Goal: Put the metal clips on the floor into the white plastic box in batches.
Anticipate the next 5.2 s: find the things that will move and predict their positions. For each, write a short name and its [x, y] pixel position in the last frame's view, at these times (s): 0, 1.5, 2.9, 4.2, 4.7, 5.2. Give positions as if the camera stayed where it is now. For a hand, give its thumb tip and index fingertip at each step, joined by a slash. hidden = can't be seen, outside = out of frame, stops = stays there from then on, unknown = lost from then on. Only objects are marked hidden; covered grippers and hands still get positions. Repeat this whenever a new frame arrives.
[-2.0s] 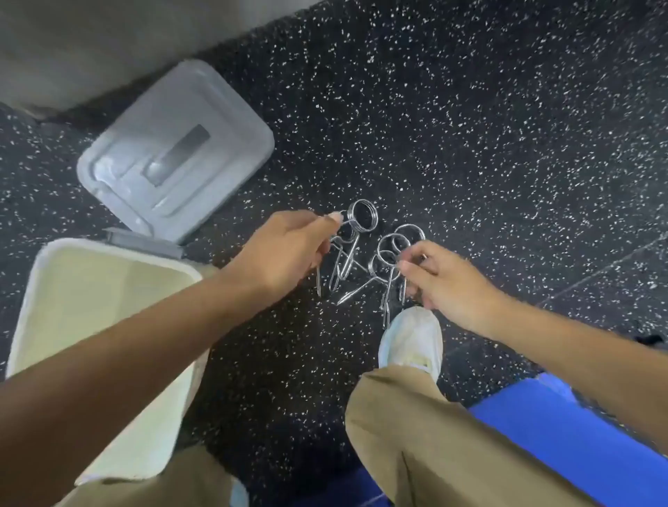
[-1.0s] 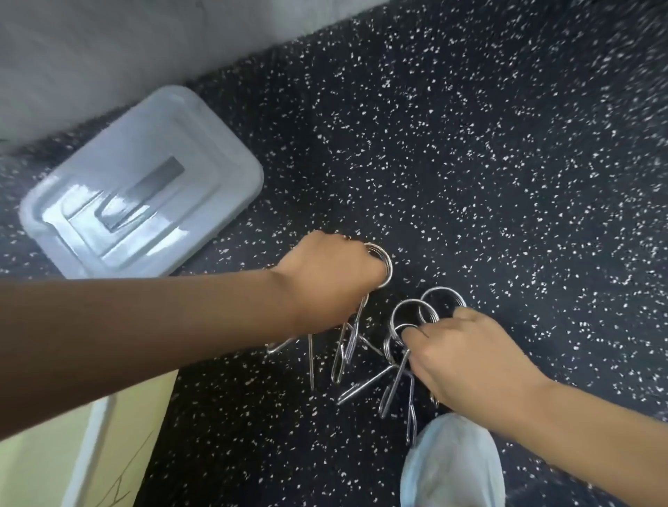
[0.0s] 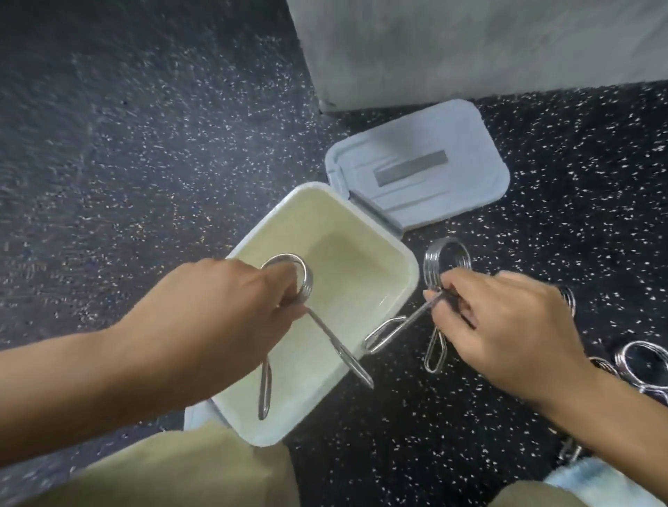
metal spring clip: [295, 312] [278, 328] stops
metal spring clip: [440, 293] [315, 274] [325, 278] stops
metal spring clip: [544, 309] [544, 309] [544, 309] [545, 319] [553, 321] [493, 300]
metal spring clip: [649, 385] [649, 385] [649, 385] [645, 384] [663, 379] [657, 365]
left hand: [307, 306]/[280, 300] [265, 325]/[249, 329] [362, 304]/[342, 315] [550, 313]/[554, 310] [531, 295]/[544, 306] [512, 308]/[500, 300]
right hand: [437, 294]/[445, 299] [333, 253]/[320, 268] [442, 238]/[442, 227] [664, 385]/[661, 383] outside [659, 363]/outside

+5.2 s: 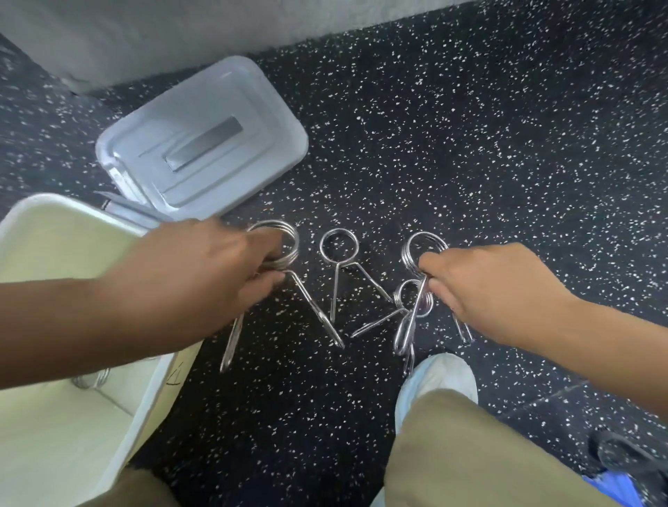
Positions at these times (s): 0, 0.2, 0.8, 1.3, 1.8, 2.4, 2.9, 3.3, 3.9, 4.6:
metal spring clip: [276, 273] [208, 294] [1, 385] [72, 385] [63, 386] [91, 378] stops
metal spring clip: [429, 278] [383, 283] [225, 310] [151, 318] [111, 301] [117, 296] [145, 290] stops
left hand: [287, 277]/[272, 274] [223, 307]/[195, 304] [36, 380]/outside [65, 383]/[45, 402] [65, 375]/[35, 404] [26, 379]/[8, 417] [40, 371]/[41, 395] [50, 362]/[50, 382] [181, 327]/[157, 361] [350, 284]/[323, 266]
right hand: [426, 277]/[443, 279] [374, 284]/[393, 283] [202, 321]/[224, 323] [109, 338]/[139, 326] [119, 301]/[84, 308] [105, 279]/[99, 294] [189, 283]/[165, 291] [139, 274]/[102, 289] [324, 229]/[339, 226] [411, 300]/[422, 297]

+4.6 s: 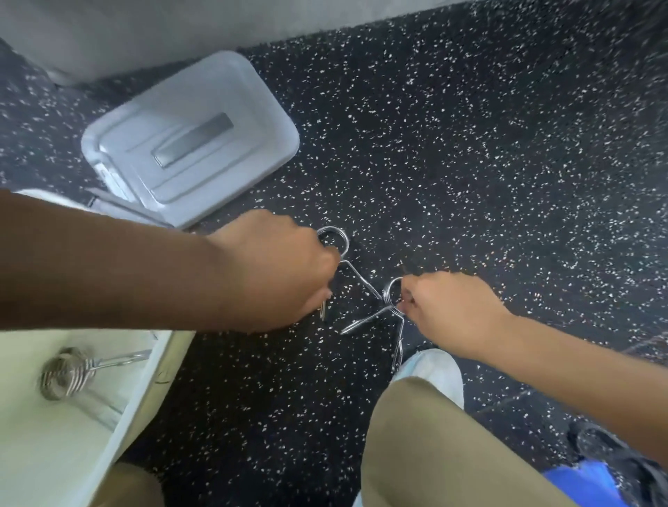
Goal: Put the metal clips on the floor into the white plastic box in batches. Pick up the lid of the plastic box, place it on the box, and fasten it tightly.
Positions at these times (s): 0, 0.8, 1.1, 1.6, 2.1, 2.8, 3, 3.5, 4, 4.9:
metal spring clip: [336, 261] [335, 256] [309, 242] [61, 270] [11, 373] [22, 393] [28, 390] [22, 387] [2, 376] outside
metal spring clip: [395, 308] [395, 308] [386, 281] [279, 242] [210, 252] [89, 257] [30, 278] [101, 282] [90, 281] [89, 276]
left hand: [339, 282]/[313, 265] [325, 247]/[322, 253] [303, 228]/[288, 232] [66, 271]/[28, 278] [24, 371]/outside [51, 376]/[12, 400] [60, 370]/[35, 386] [65, 364]/[45, 377] [64, 355]/[46, 353] [31, 356]/[28, 353]
right hand: [399, 297]/[410, 294] [393, 302]/[401, 300] [381, 280]/[392, 278] [269, 243]/[286, 250] [199, 259]/[214, 264] [57, 271]/[84, 263] outside/[8, 281] [91, 260]/[91, 272] [86, 261]/[76, 272] [174, 148]/[176, 131]

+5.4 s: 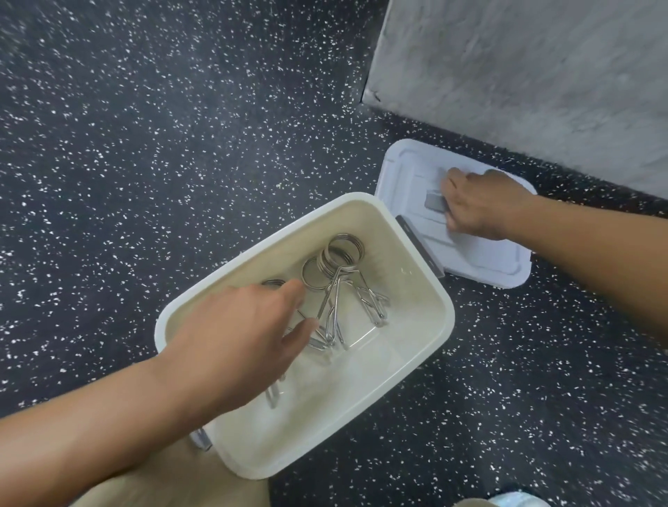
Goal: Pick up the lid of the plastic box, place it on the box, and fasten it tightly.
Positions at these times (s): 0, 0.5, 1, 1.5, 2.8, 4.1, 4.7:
gray plastic lid with handle: [457, 211] [484, 181] [389, 253] [315, 329] [316, 323] [310, 313] [312, 306]
left hand: [320, 315]/[300, 304] [313, 304]/[298, 287] [231, 298]/[199, 320] [155, 326]/[124, 346] [211, 371]/[189, 278] [335, 369]/[347, 293] [344, 369]/[356, 291]
right hand: [447, 206]/[455, 188] [497, 186]/[511, 157] [385, 266]/[399, 238] [296, 339]/[296, 326] [393, 265]/[411, 257] [392, 256]/[411, 254] [402, 258]/[425, 236]

